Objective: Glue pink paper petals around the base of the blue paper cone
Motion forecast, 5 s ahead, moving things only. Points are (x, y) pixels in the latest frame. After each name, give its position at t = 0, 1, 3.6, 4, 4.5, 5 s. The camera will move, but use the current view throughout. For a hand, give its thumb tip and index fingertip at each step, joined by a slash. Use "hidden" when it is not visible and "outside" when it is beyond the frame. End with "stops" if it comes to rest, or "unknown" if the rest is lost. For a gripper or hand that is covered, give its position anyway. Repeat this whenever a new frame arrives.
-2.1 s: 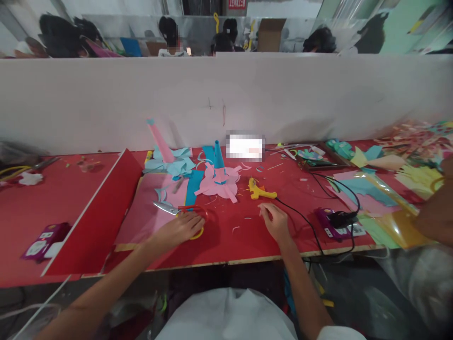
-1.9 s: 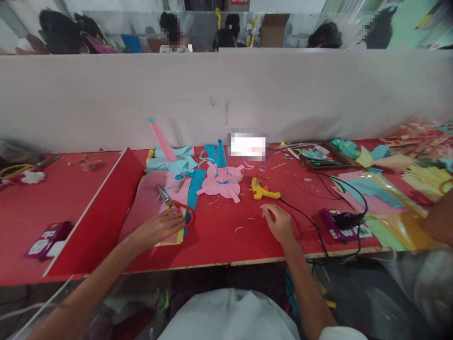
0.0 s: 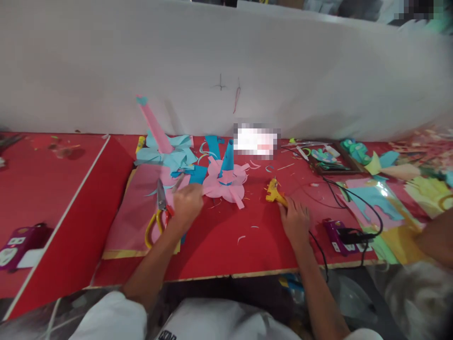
white pen: hidden hidden (249, 191) (238, 192) (234, 191) (234, 190)
left hand: (197, 193)/(202, 200) (226, 201)/(225, 202) unknown
right hand: (280, 204)/(285, 197) (236, 203)/(223, 192) (244, 184)/(238, 176) (233, 188)/(228, 185) stops

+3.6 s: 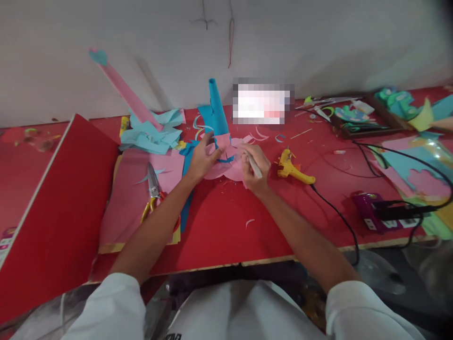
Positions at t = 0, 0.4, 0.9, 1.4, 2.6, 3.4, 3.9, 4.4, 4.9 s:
white pen: (253, 165) (239, 169) (234, 168) (234, 167) (249, 153) (251, 154) (238, 167) stops
right hand: (245, 156)/(237, 147) (232, 164)/(226, 160) (230, 163)/(227, 163) (230, 162)/(228, 163) (234, 151)/(240, 145) (241, 151)/(238, 140) (228, 163)/(224, 160) (229, 164)/(222, 158) (228, 164)/(221, 159)

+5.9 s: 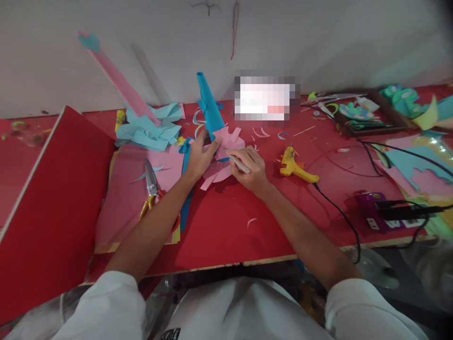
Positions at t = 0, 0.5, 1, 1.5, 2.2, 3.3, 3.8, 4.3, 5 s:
white pen: (240, 163) (247, 161) (247, 158) (248, 158) (236, 166) (238, 166) (239, 165) (250, 157) (252, 156)
right hand: (232, 161)/(226, 156) (238, 156)/(233, 152) (239, 155)/(234, 150) (239, 155)/(234, 151) (229, 164)/(223, 160) (232, 163)/(225, 161) (232, 163)/(226, 162) (239, 153)/(237, 153) (240, 153)/(238, 153)

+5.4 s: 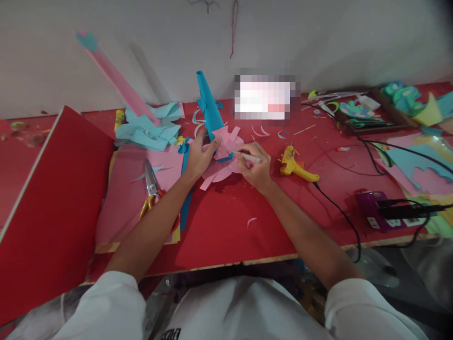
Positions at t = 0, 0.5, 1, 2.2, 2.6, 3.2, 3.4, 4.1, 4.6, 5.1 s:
white pen: (250, 158) (251, 156) (253, 161) (240, 159) (240, 159) (242, 160) (241, 159) (244, 160) (247, 159) (248, 159)
left hand: (221, 138)/(218, 134) (222, 138)/(219, 133) (223, 140)/(219, 144) stops
right hand: (239, 154)/(236, 155) (240, 153)/(238, 154) (243, 157)/(239, 151) (235, 160)/(228, 149) (235, 159)/(228, 149) (236, 159)/(230, 149) (235, 159)/(230, 150) (237, 159)/(232, 152) (240, 157)/(235, 150) (241, 158)/(236, 150)

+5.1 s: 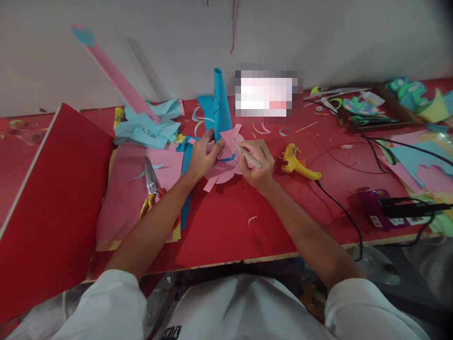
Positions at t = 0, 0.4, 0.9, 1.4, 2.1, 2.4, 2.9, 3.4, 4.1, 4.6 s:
white pen: (249, 157) (247, 158) (245, 159) (247, 159) (248, 159) (252, 158) (251, 158) (257, 143) (251, 143) (253, 147)
left hand: (224, 140)/(221, 141) (224, 140)/(221, 141) (225, 140)/(219, 143) (225, 140)/(220, 142) (225, 140)/(220, 143) (225, 140)/(220, 142) (224, 140)/(221, 140) (226, 141)/(226, 137) (221, 143)/(223, 128) (235, 152)/(218, 119)
right hand: (241, 156)/(237, 148) (239, 157)/(235, 150) (237, 158)/(232, 152) (239, 157)/(234, 151) (239, 157)/(235, 152) (243, 155)/(238, 149) (243, 155)/(238, 150) (251, 142)/(245, 136) (240, 146)/(241, 143) (246, 143)/(242, 143)

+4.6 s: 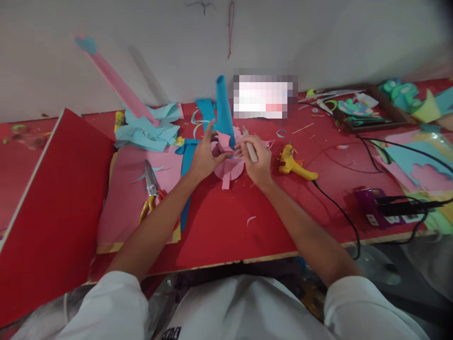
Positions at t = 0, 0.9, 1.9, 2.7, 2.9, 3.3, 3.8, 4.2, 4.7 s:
blue paper cone with pink petal base: (226, 135) (226, 134) (227, 135) (229, 133) (231, 134) (228, 136) (225, 143) (217, 137) (221, 147)
white pen: (251, 148) (247, 144) (262, 141) (249, 145) (249, 147) (249, 148) (273, 127) (267, 86) (249, 108)
left hand: (233, 154)/(216, 122) (238, 153)/(220, 122) (236, 137)/(226, 111) (239, 132)/(230, 115) (242, 132)/(233, 118) (236, 135)/(231, 118) (234, 137)/(231, 124) (220, 114)/(214, 106) (225, 122)/(222, 112)
right hand: (243, 145)/(240, 145) (238, 148)/(240, 140) (256, 138)/(252, 138) (224, 157)/(239, 145) (228, 153)/(240, 146) (227, 155)/(239, 149) (265, 123)/(253, 116) (252, 86)/(238, 80) (232, 104)/(231, 107)

